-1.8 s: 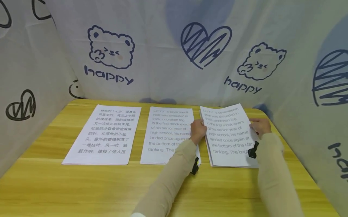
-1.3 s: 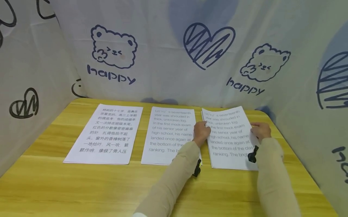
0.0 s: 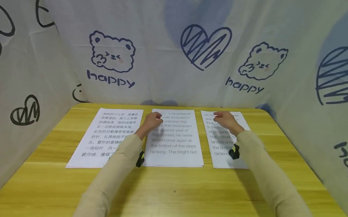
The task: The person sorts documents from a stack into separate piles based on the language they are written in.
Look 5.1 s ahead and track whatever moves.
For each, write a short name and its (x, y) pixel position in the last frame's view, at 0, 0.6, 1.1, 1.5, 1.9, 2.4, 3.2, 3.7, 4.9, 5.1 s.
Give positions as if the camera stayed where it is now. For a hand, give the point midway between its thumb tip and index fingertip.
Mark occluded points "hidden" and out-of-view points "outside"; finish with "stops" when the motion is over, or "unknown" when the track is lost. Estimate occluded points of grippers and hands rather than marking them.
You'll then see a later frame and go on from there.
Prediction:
sheet with English text: (173, 136) (173, 136) (173, 136) (173, 136) (173, 135) (173, 135) (173, 135) (174, 134) (183, 117) (188, 117)
left hand: (161, 117) (150, 122) (151, 129) (151, 128) (151, 127) (152, 127) (152, 122) (150, 123) (157, 109) (162, 110)
right hand: (211, 116) (197, 121) (195, 126) (194, 126) (193, 128) (191, 129) (192, 123) (191, 122) (203, 109) (207, 108)

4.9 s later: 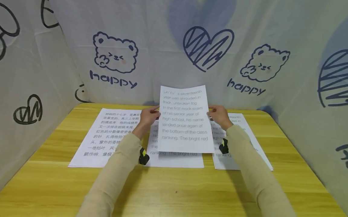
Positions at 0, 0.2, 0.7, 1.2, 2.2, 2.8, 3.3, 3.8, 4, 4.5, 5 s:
sheet with English text: (185, 118) (190, 117) (202, 126) (219, 131) (233, 135) (233, 139) stops
left hand: (159, 110) (164, 110) (176, 117) (192, 122) (205, 126) (206, 131) (199, 124) (189, 121) (185, 122) (169, 126) (155, 124)
right hand: (205, 110) (208, 109) (220, 114) (235, 117) (250, 122) (246, 125) unknown

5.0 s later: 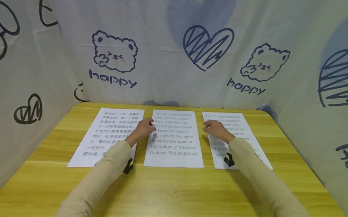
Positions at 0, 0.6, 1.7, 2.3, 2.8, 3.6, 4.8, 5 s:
sheet with English text: (174, 136) (174, 136) (173, 137) (174, 135) (174, 135) (174, 133) (193, 125) (199, 125)
left hand: (154, 123) (152, 127) (154, 129) (153, 129) (153, 128) (153, 120) (168, 114) (173, 116)
right hand: (201, 125) (197, 124) (194, 127) (193, 127) (193, 125) (194, 122) (213, 115) (217, 115)

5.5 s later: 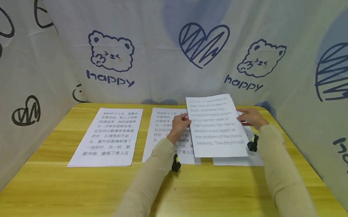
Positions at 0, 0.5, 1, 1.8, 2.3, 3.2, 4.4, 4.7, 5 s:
sheet with English text: (215, 125) (228, 133) (232, 135) stops
left hand: (187, 117) (199, 123) (205, 129) (204, 124) (201, 121) (171, 114) (151, 126) stops
right hand: (232, 114) (244, 122) (247, 124) (248, 126) unknown

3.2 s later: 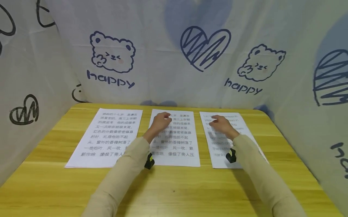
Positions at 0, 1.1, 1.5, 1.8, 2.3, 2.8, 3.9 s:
sheet with Chinese text: (171, 136) (171, 136) (172, 136) (172, 136) (173, 135) (174, 135) (152, 128)
left hand: (170, 116) (151, 127) (152, 126) (153, 127) (153, 124) (151, 123) (127, 116)
right hand: (208, 120) (195, 127) (194, 126) (193, 126) (193, 124) (194, 123) (178, 118)

